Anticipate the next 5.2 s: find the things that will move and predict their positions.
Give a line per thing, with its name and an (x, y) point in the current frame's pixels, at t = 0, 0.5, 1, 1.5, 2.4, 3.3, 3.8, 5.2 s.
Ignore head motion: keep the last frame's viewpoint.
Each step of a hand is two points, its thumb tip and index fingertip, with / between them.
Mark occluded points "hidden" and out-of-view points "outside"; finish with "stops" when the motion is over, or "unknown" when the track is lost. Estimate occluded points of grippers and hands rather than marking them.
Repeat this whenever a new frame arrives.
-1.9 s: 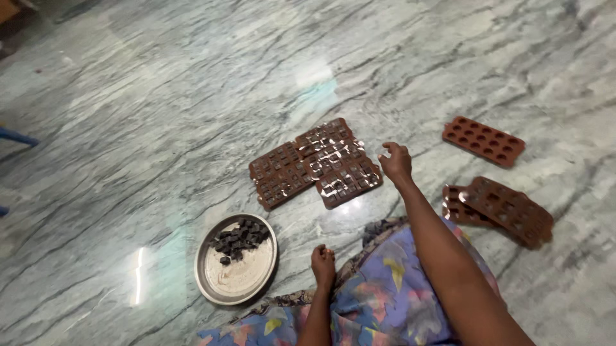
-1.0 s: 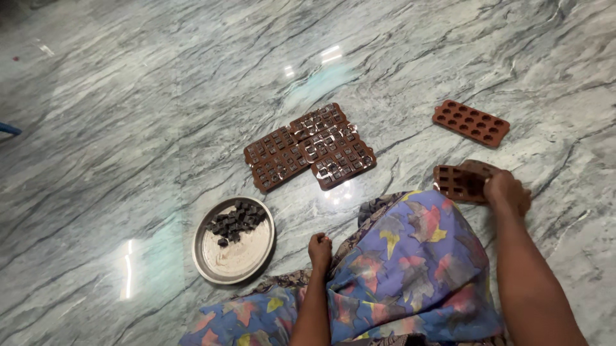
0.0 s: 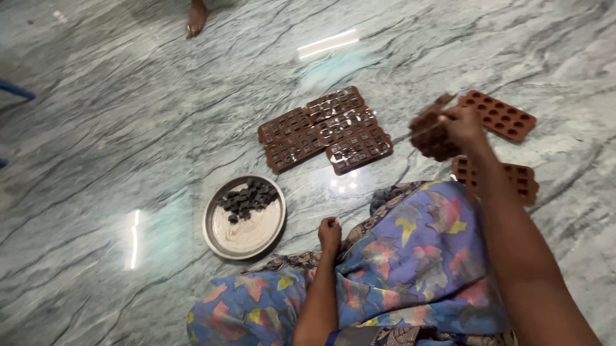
brown silicone chocolate mold with square cavities: (434, 128) (330, 222) (335, 222) (335, 218) (333, 218) (330, 227) (332, 229) (328, 234)
left hand: (337, 218)/(335, 216) (296, 215)/(301, 218) (309, 222)/(306, 217) (312, 215)/(312, 214) (316, 210)/(318, 209) (316, 216)/(317, 218) (325, 218)/(326, 221) (317, 213)/(321, 215)
right hand: (441, 119)/(440, 114) (348, 235)/(343, 228) (325, 225)/(323, 220) (322, 223)/(324, 216) (323, 219)/(320, 212) (329, 220)/(325, 212) (322, 221)/(322, 218) (317, 225)/(322, 214)

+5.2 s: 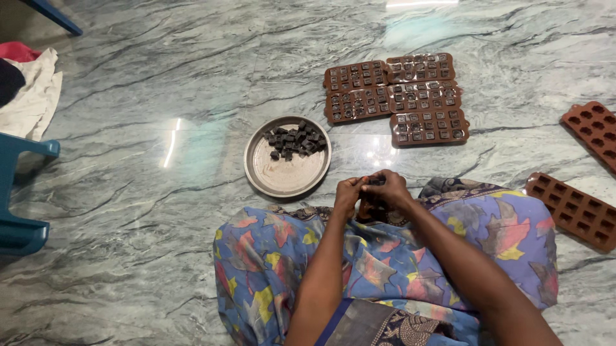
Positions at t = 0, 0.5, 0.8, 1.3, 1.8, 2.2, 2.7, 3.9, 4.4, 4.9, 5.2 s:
brown silicone chocolate mold with square cavities: (372, 202) (372, 195) (377, 196) (374, 198) (380, 205) (376, 203) (379, 191) (370, 172) (366, 181) (363, 189) (360, 178)
first handful of dark chocolate cubes: (376, 180) (384, 177) (382, 172) (363, 169) (339, 166) (320, 164) (296, 162) stops
dark chocolate cube: hidden hidden hidden (339, 164) (340, 167) (325, 173) (304, 182) stops
left hand: (366, 178)/(369, 181) (358, 175)/(365, 177) (366, 177)/(358, 176) (352, 182)/(350, 182) (365, 183)/(358, 185) (360, 184)/(352, 185) (356, 182)/(360, 177) (357, 171)/(352, 168) (363, 175)/(356, 174) (360, 176)/(361, 177) (351, 167)/(351, 168)
right hand: (364, 189)/(371, 180) (384, 168)/(378, 167) (382, 163)/(377, 162) (359, 159)/(359, 157) (341, 174)/(342, 156) (339, 167)/(346, 161) (363, 151)/(362, 143) (378, 161)/(379, 159) (373, 158)/(375, 152) (361, 182)/(358, 172) (372, 164)/(368, 162)

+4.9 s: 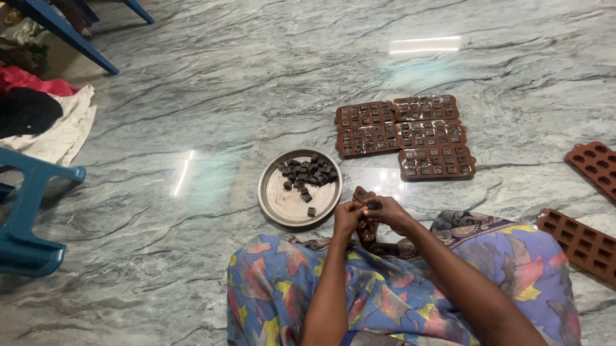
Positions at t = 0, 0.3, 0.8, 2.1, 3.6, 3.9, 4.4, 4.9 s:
brown silicone chocolate mold with square cavities: (368, 220) (365, 210) (366, 222) (358, 209) (363, 212) (361, 216) (364, 209) (378, 228)
second handful of dark chocolate cubes: (374, 205) hidden hidden (390, 209) (400, 189) (372, 207) (388, 201) (375, 202)
left hand: (365, 207)/(366, 208) (356, 199)/(356, 199) (351, 200)/(358, 202) (342, 199)/(346, 194) (360, 207)/(359, 204) (363, 209)/(363, 208) (360, 206)/(362, 203) (374, 222)/(369, 207)
right hand: (366, 214)/(363, 204) (377, 196)/(373, 194) (368, 205)/(366, 200) (379, 199)/(385, 206) (389, 191)/(390, 189) (363, 217)/(365, 205) (386, 195)/(383, 189) (367, 213)/(365, 201)

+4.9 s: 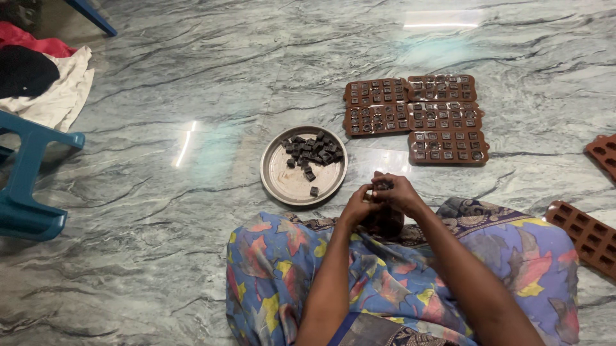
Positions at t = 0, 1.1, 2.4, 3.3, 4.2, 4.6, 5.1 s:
brown silicone chocolate mold with square cavities: (384, 211) (378, 212) (380, 192) (379, 197) (374, 196) (379, 199) (377, 205)
second handful of dark chocolate cubes: (383, 185) (382, 188) (324, 179) stops
left hand: (381, 205)/(376, 189) (376, 194)/(377, 190) (359, 184)/(358, 180) (371, 186)/(371, 181) (370, 183)/(363, 178) (362, 178)/(364, 175) (370, 185)/(368, 185)
right hand: (375, 196)/(373, 183) (374, 198)/(375, 191) (398, 169)/(396, 176) (383, 177)/(387, 167) (385, 180)/(383, 175) (377, 189)/(378, 169) (374, 191)/(372, 176)

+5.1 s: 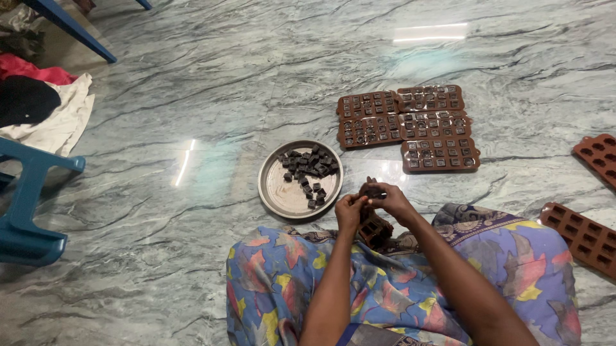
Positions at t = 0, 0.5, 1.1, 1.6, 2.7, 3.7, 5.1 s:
third handful of dark chocolate cubes: (375, 192) (379, 193) (382, 194) (381, 190) (376, 192) (337, 183) hidden
left hand: (365, 197)/(363, 197) (367, 198)/(370, 198) (365, 196)/(370, 197) (372, 198)/(364, 190) (357, 193)/(361, 191) (341, 204)/(350, 196) (368, 197)/(367, 199)
right hand: (369, 203)/(367, 188) (369, 202)/(372, 194) (375, 189)/(376, 184) (372, 196)/(371, 184) (366, 202)/(369, 190) (344, 165)/(343, 167) (374, 197)/(371, 189)

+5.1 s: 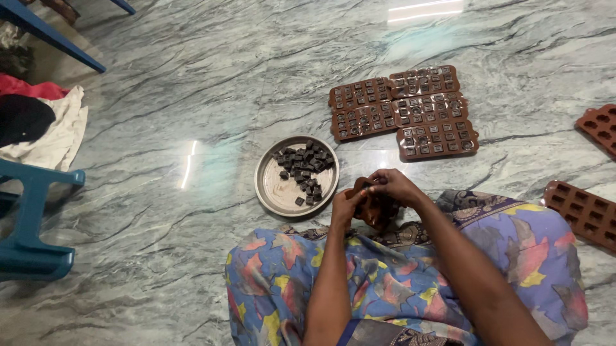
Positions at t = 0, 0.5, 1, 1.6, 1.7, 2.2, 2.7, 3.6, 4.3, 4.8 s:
brown silicone chocolate mold with square cavities: (376, 204) (374, 205) (377, 208) (365, 197) (362, 195) (363, 195) (365, 199) (356, 185) (360, 189) (365, 199)
fourth handful of dark chocolate cubes: hidden hidden hidden (393, 178) (388, 183) (376, 183) (377, 182) (380, 179) (378, 182) (375, 186)
left hand: (365, 191)/(364, 193) (361, 189)/(359, 191) (367, 192)/(369, 190) (350, 185)/(353, 182) (347, 185)/(351, 180) (350, 185)/(352, 183) (352, 185)/(359, 180) (331, 185)/(345, 173) (350, 186)/(351, 184) (361, 190)/(363, 188)
right hand: (371, 190)/(368, 183) (368, 188)/(370, 177) (370, 188)/(369, 186) (390, 168)/(382, 171) (380, 178)/(378, 174) (368, 194)/(366, 181) (373, 183)/(371, 183) (371, 183)/(372, 174) (367, 186)/(369, 179) (366, 196)/(366, 186)

